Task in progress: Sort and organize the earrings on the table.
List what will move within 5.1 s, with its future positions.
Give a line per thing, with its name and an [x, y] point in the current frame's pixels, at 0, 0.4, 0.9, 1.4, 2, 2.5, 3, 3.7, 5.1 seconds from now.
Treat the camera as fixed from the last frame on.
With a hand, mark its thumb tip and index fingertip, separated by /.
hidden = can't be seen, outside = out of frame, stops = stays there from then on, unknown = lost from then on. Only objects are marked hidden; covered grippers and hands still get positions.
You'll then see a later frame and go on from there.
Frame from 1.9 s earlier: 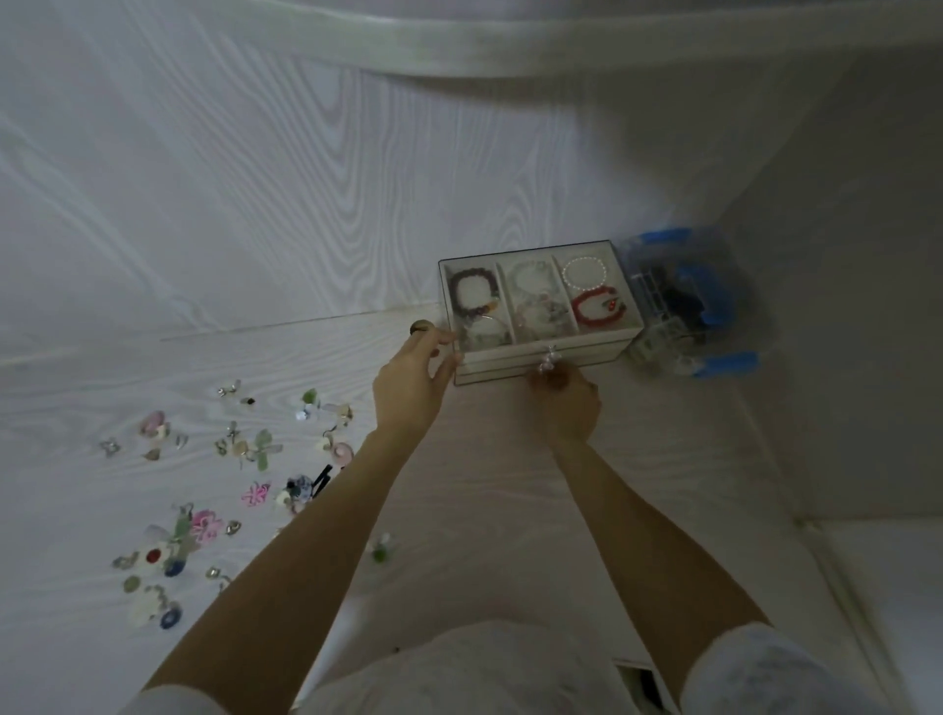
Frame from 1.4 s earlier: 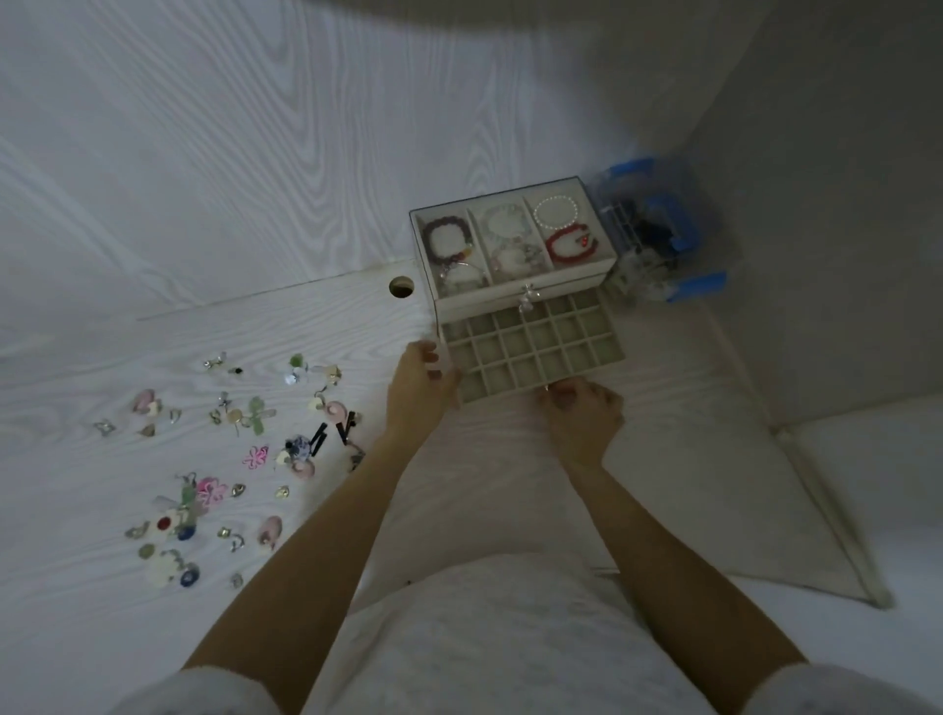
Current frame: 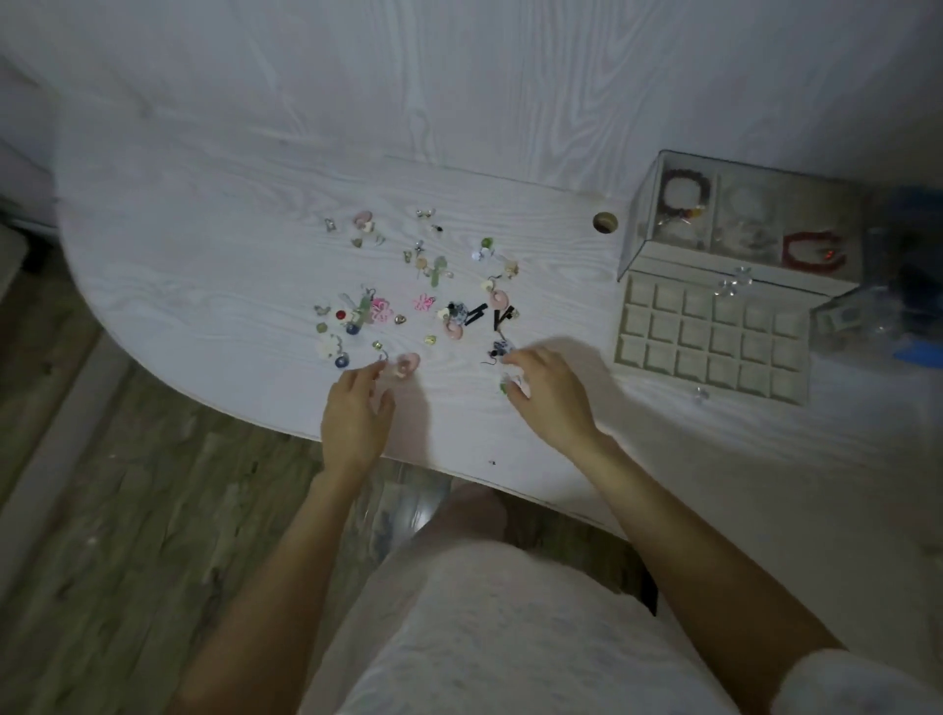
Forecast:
dusty pink earring with cream flower: [407, 364] [407, 364] [407, 345] [524, 374] [595, 384] [616, 384] stops
dusty pink earring with cream flower: [498, 299] [498, 299] [505, 274] [618, 402] [616, 394] [633, 395] [618, 401] stops
pink oval earring with cream flower: [364, 221] [364, 221] [364, 221] [364, 221] [364, 221] [364, 221] [364, 221] [363, 228] [548, 309]
pink oval earring with cream flower: [452, 327] [452, 327] [452, 327] [452, 327] [452, 327] [452, 327] [452, 327] [458, 306] [582, 343]
left hand: [385, 392]/[380, 363] [399, 361]/[389, 363] [398, 340]/[393, 346] [534, 370]/[521, 372] [593, 402]/[598, 374] [608, 400]/[608, 368] [414, 341]/[414, 322] [355, 233]/[357, 209] [541, 308]/[545, 301]
right hand: [509, 376]/[504, 356] [500, 287]/[511, 279] [504, 274]/[507, 276] [615, 405]/[619, 405] [606, 408]/[617, 379] [616, 405]/[631, 384] [478, 346]/[472, 331] [461, 311]/[458, 308] [575, 357]/[585, 339]

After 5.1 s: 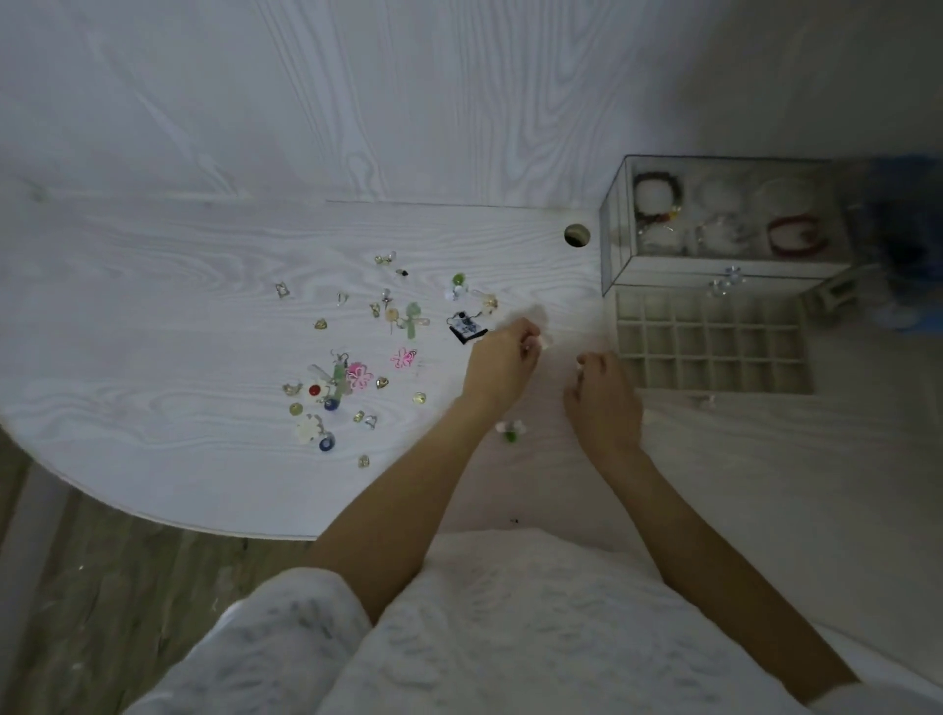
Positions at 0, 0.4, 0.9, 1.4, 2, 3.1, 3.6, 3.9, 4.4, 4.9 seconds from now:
pink oval earring with cream flower: [539, 341] [558, 349] [561, 355] [576, 353] stops
green and white bead earring: [510, 432] [510, 432] [510, 432] [510, 432] [528, 405] [586, 421] [588, 416] stops
green and white bead earring: [457, 284] [457, 284] [457, 284] [457, 284] [456, 281] [550, 399] [581, 411] hidden hidden hidden
black ribbon bow earring: [492, 372] [492, 372] [492, 372] [492, 372] [492, 372] [492, 372] [492, 372] [492, 372] [503, 393] [514, 402]
black ribbon bow earring: [467, 327] [467, 327] [467, 327] [467, 327] [467, 327] [467, 327] [467, 327] [467, 327] [472, 337] [465, 365]
left hand: [533, 343]/[535, 335] [536, 364]/[550, 324] [534, 373]/[554, 339] [437, 372]/[439, 357] [454, 303]/[453, 273] [543, 412]/[546, 378] [559, 439]/[569, 397] [488, 395]/[499, 381] [447, 372]/[456, 351] [463, 381]/[460, 352]
right hand: [578, 387]/[583, 365] [578, 371]/[587, 348] [584, 369]/[589, 340] [516, 397]/[517, 373] [530, 404]/[526, 398] [605, 421]/[604, 416] [596, 430]/[592, 403] [557, 409]/[546, 390] [520, 422]/[516, 412] [530, 407]/[525, 387]

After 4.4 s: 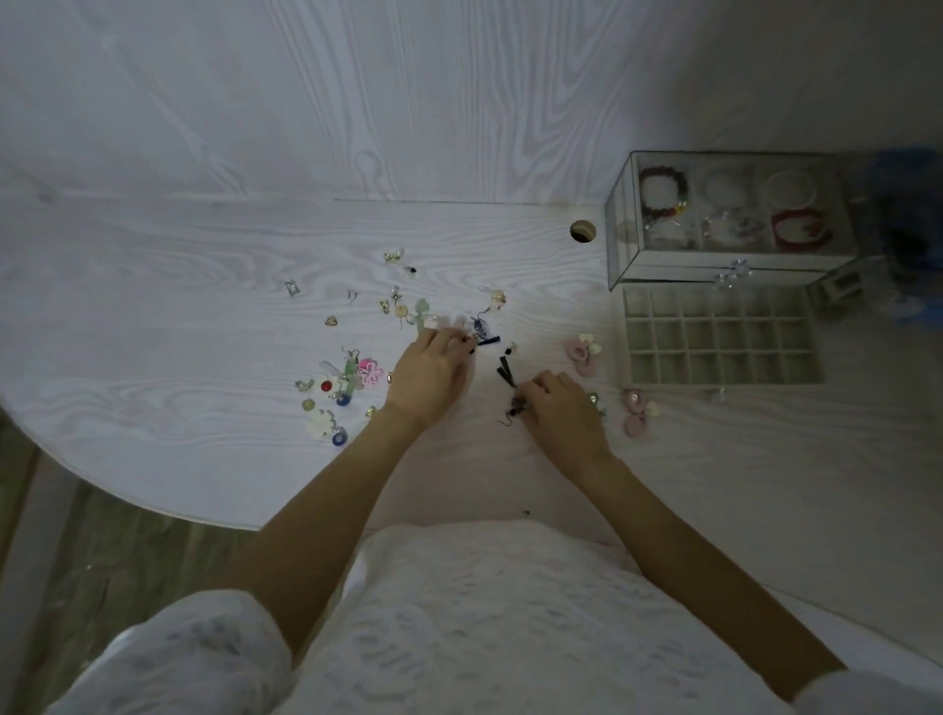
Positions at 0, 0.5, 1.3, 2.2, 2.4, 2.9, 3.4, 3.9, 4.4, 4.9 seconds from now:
black ribbon bow earring: [513, 388] [524, 395] [601, 462] [612, 464] [608, 459] [610, 460] [589, 465] stops
black ribbon bow earring: [482, 332] [475, 360] [530, 452] [585, 463] [580, 458] [591, 457] [584, 463] stops
bright pink flower earring: [368, 372] [368, 372] [368, 372] [368, 372] [368, 372] [368, 372] [368, 372] [365, 367] [441, 369] [509, 393]
bright pink flower earring: [415, 353] [415, 353] [415, 353] [415, 353] [415, 353] [415, 353] [415, 353] [412, 359] [513, 393] [559, 388]
left hand: [457, 367]/[466, 347] [473, 376]/[470, 347] [532, 457]/[533, 448] [578, 480]/[577, 446] [577, 477]/[572, 442] [591, 473]/[585, 443] [368, 395]/[367, 374] [372, 373]/[367, 369] [447, 370]/[444, 370] [504, 402]/[492, 365]
right hand: [530, 416]/[526, 406] [540, 401]/[534, 381] [598, 458]/[600, 454] [628, 490]/[607, 452] [629, 476]/[614, 440] [615, 469]/[607, 443] [497, 388]/[480, 372] [429, 355]/[413, 347] [520, 397]/[515, 396] [569, 394]/[561, 383]

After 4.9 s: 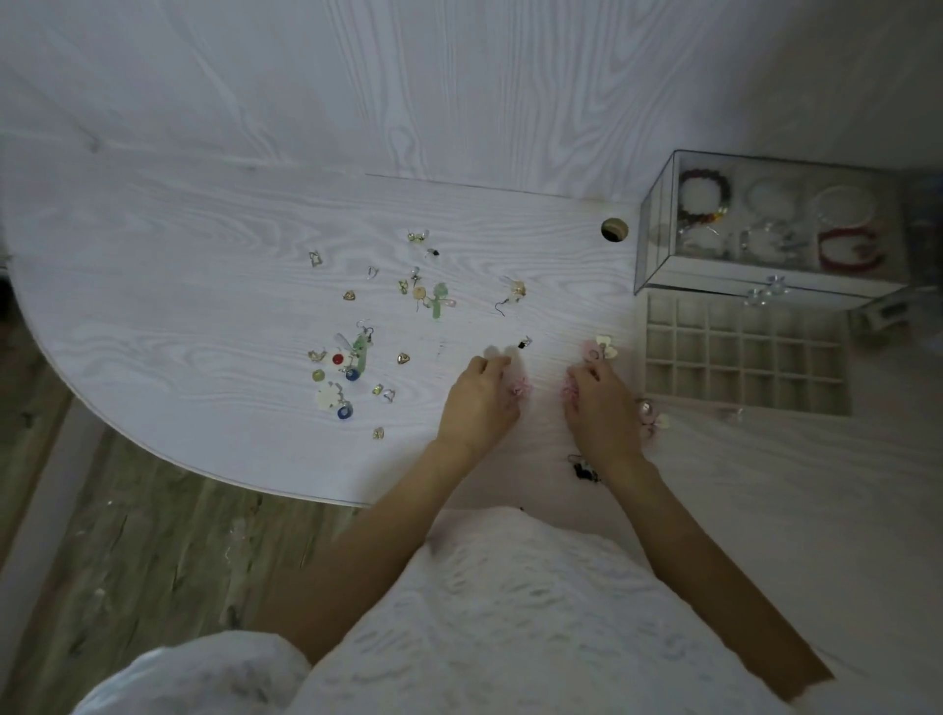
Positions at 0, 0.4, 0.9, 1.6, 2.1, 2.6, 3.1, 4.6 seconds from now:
bright pink flower earring: [517, 388] [547, 384] stops
pale pink teardrop earring: hidden hidden hidden [419, 372] [419, 372] [419, 372] [423, 371] [518, 421]
left hand: [510, 396]/[503, 358] [542, 397]/[540, 371] [502, 396]/[512, 372] [513, 394]/[521, 362] [520, 395]/[531, 373] [348, 363]/[341, 344] [410, 373]/[408, 373] [482, 418]/[499, 401]
right hand: [578, 396]/[572, 384] [559, 403]/[560, 371] [553, 389]/[550, 380] [572, 406]/[564, 374] [563, 389]/[563, 362] [449, 301]/[441, 291] [484, 338]/[476, 335] [548, 430]/[542, 404]

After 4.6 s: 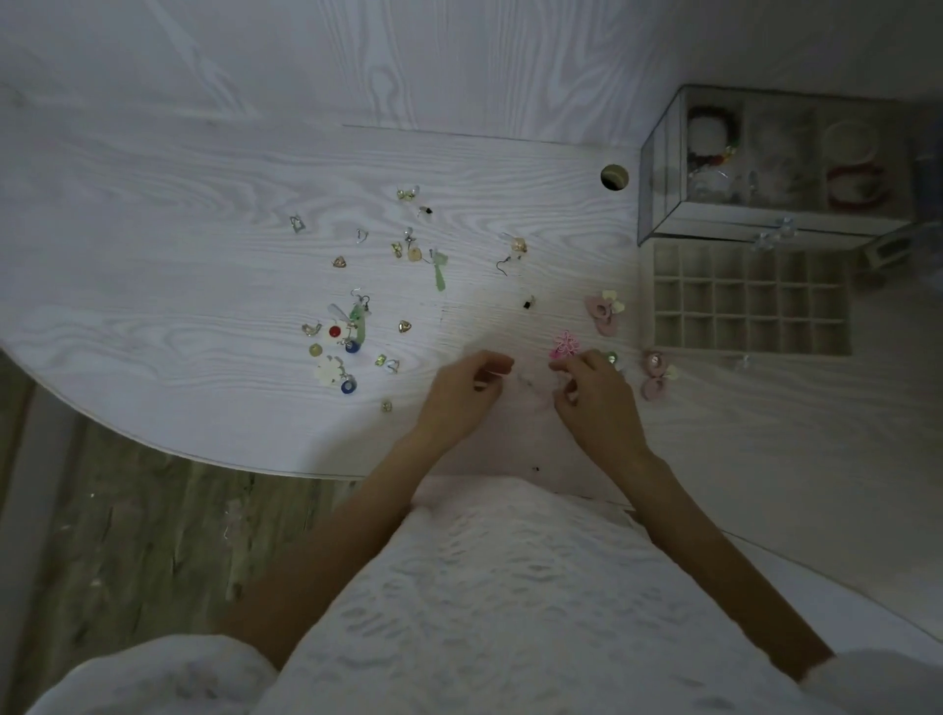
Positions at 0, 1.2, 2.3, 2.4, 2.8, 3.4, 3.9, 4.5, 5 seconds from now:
pale pink teardrop earring: [528, 382] [557, 386] stops
jade green teardrop earring: [439, 270] [439, 270] [471, 314] [476, 316] [568, 267] [602, 258] [598, 263] [594, 262] [591, 259]
jade green teardrop earring: [358, 320] [358, 320] [380, 325] [382, 322] [434, 301] [555, 254] [567, 266] [584, 261] [582, 261]
left hand: [492, 381]/[508, 363] [494, 371]/[508, 354] [370, 332]/[373, 313] [382, 330]/[383, 311] [435, 299]/[442, 295] [562, 261]/[558, 239] [553, 269]/[562, 247] [567, 268]/[577, 249] [382, 310]/[390, 296]
right hand: [561, 389]/[552, 363] [563, 366]/[552, 356] [485, 318]/[472, 309] [486, 317]/[474, 311] [562, 261]/[560, 256] [615, 261]/[609, 238] [611, 263]/[600, 239] [610, 267]/[598, 244] [529, 261]/[513, 238]

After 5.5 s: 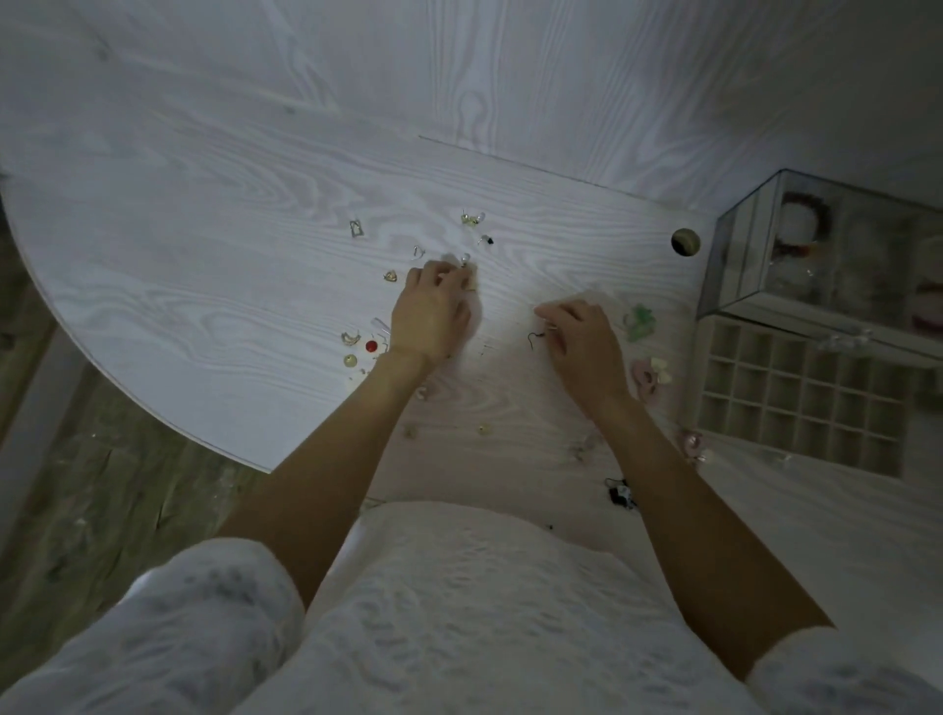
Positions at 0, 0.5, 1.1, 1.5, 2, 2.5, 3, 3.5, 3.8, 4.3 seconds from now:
amber bead hook earring: [473, 293] [473, 293] [473, 293] [473, 293] [473, 293] [473, 293] [473, 293] [471, 315] [474, 318] [494, 321]
small gold stud earring: [476, 220] [476, 220] [533, 232] [595, 283] [587, 289] stops
small gold stud earring: [466, 262] [466, 262] [462, 250] [571, 275] [579, 289] stops
left hand: [458, 304]/[461, 274] [450, 302]/[450, 297] [458, 251]/[458, 253] [564, 276]/[566, 270] [558, 295]/[571, 266] [455, 327]/[453, 309] [448, 319]/[444, 301] [461, 321]/[461, 313] [465, 322]/[466, 316] [487, 323]/[488, 315]
right hand: [558, 330]/[541, 310] [507, 251]/[493, 237] [544, 230]/[537, 233] [601, 281]/[601, 279] [594, 287]/[593, 275] [560, 338]/[568, 320] [544, 324]/[538, 315] [560, 313]/[564, 310] [572, 334]/[564, 313] [585, 331]/[581, 328]

